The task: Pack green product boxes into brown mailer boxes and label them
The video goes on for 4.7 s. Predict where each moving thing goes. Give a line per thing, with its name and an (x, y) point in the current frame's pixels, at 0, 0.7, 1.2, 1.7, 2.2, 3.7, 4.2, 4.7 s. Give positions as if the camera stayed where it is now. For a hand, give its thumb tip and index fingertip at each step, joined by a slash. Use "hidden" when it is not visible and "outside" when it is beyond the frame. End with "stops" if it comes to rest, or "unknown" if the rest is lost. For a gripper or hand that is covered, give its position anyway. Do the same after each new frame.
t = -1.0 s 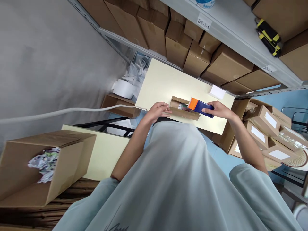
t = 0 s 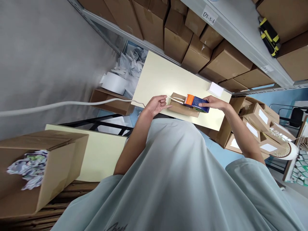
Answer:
brown mailer box: (182, 106) (182, 106) (181, 105) (182, 106) (185, 107) (189, 107) (191, 107) (195, 106)
orange and blue tape dispenser: (196, 103) (193, 106) (190, 105) (190, 105) (193, 106) (219, 117) (206, 115) (220, 86)
left hand: (169, 96)/(163, 99) (168, 101)/(161, 102) (171, 102)/(169, 103) (178, 113)/(175, 99) (182, 110)/(179, 94) (182, 108)/(177, 93) (185, 108)/(177, 94) (195, 113)/(188, 91)
right hand: (198, 106)/(203, 108) (193, 110)/(199, 111) (189, 108)/(195, 110) (187, 108)/(193, 109) (190, 110)/(196, 112) (220, 120)/(219, 120) (205, 117)/(207, 118) unknown

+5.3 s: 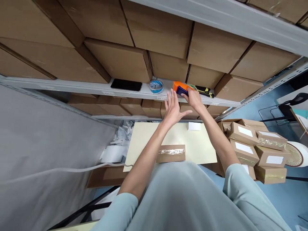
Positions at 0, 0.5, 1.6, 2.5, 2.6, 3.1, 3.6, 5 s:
brown mailer box: (171, 153) (171, 153) (173, 153) (180, 145) stops
left hand: (191, 111)/(175, 90) (170, 124)/(158, 113) (162, 145)/(161, 144) (175, 151)/(169, 143) (176, 151)/(169, 144) (177, 149)/(164, 145) (192, 135)/(187, 126) (192, 125)/(192, 125)
right hand: (183, 94)/(186, 93) (181, 102)/(187, 94) (186, 139)/(184, 140) (186, 148)/(191, 141) (185, 149)/(190, 142) (182, 149)/(187, 145) (197, 132)/(197, 130) (197, 125)/(195, 123)

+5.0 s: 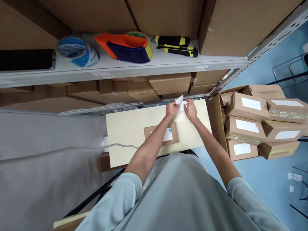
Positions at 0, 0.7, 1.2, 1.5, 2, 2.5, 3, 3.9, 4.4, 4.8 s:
white shipping label: (180, 101) (166, 106) (164, 107) (156, 107) (166, 138) (168, 154) (177, 159) (178, 168) (172, 172) (171, 164)
left hand: (178, 106)/(178, 107) (164, 109)/(162, 112) (158, 106)/(157, 109) (156, 110)/(154, 114) (162, 141)/(159, 139) (164, 150)/(162, 149) (165, 154)/(163, 153) (164, 165)/(163, 165) (171, 168)/(169, 166) (174, 165)/(173, 164)
right hand: (184, 105)/(182, 103) (177, 111)/(177, 109) (174, 111)/(176, 109) (175, 111)/(177, 109) (175, 111)/(176, 111) (171, 146)/(174, 144) (176, 150)/(181, 149) (176, 159)/(180, 156) (172, 162)/(173, 154) (173, 167)/(175, 166)

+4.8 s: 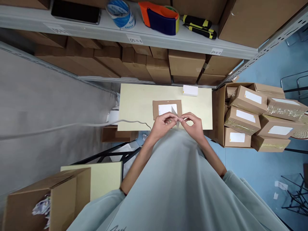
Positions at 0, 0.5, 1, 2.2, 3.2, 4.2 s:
white shipping label: (177, 118) (177, 119) (164, 114) (96, 111) (140, 104) (161, 102)
label backing paper: hidden hidden (159, 115) (8, 86) hidden hidden
left hand: (178, 119)/(177, 121) (178, 121)/(174, 121) (154, 116)/(152, 117) (46, 86)/(42, 83) (133, 104)/(135, 106) (147, 104)/(149, 107)
right hand: (178, 118)/(179, 121) (178, 119)/(179, 122) (176, 113)/(177, 117) (96, 109)/(111, 115) (139, 97)/(142, 102) (168, 103)/(170, 106)

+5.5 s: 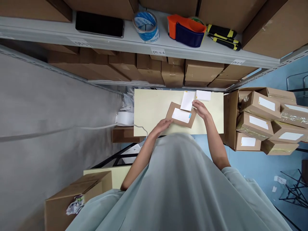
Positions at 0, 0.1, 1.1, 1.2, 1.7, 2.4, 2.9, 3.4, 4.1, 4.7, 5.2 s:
white shipping label: (188, 101) (187, 104) (176, 116) stops
left hand: (174, 120)/(170, 123) (172, 115)/(169, 117) (173, 117)/(170, 117) (173, 117)/(171, 118) (172, 115)/(172, 118) (172, 115)/(172, 117) (172, 115)/(173, 117) (174, 115)/(172, 117) (176, 118)/(171, 117) (177, 109)/(171, 113) (174, 122)/(170, 119)
right hand: (191, 102)/(193, 104) (192, 107)/(193, 108) (180, 118)/(182, 120) (180, 119)/(182, 120) (182, 117)/(182, 119) (183, 117)/(181, 118) (182, 117)/(181, 118) (182, 118)/(183, 120) (177, 118)/(183, 118) (180, 109)/(183, 115) (177, 123)/(183, 117)

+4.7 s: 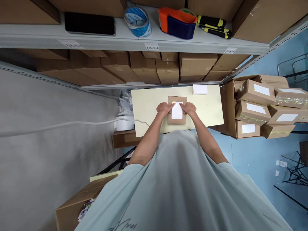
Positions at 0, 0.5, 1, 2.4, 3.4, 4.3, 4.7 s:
brown mailer box: (177, 110) (177, 110) (177, 110) (176, 112) (181, 116) (190, 114) (195, 114)
white shipping label: (177, 110) (178, 110) (178, 111) (176, 111) (182, 123) hidden hidden
left hand: (176, 105)/(170, 109) (175, 117)/(170, 114) (176, 108)/(173, 115) (174, 114)/(169, 119) (170, 114)/(170, 114) (175, 116)/(174, 116) (184, 115)/(181, 113)
right hand: (179, 104)/(183, 109) (178, 118)/(183, 112) (178, 102)/(182, 109) (179, 118)/(181, 116) (188, 111)/(187, 112) (203, 110)/(202, 108) (205, 113)/(205, 108)

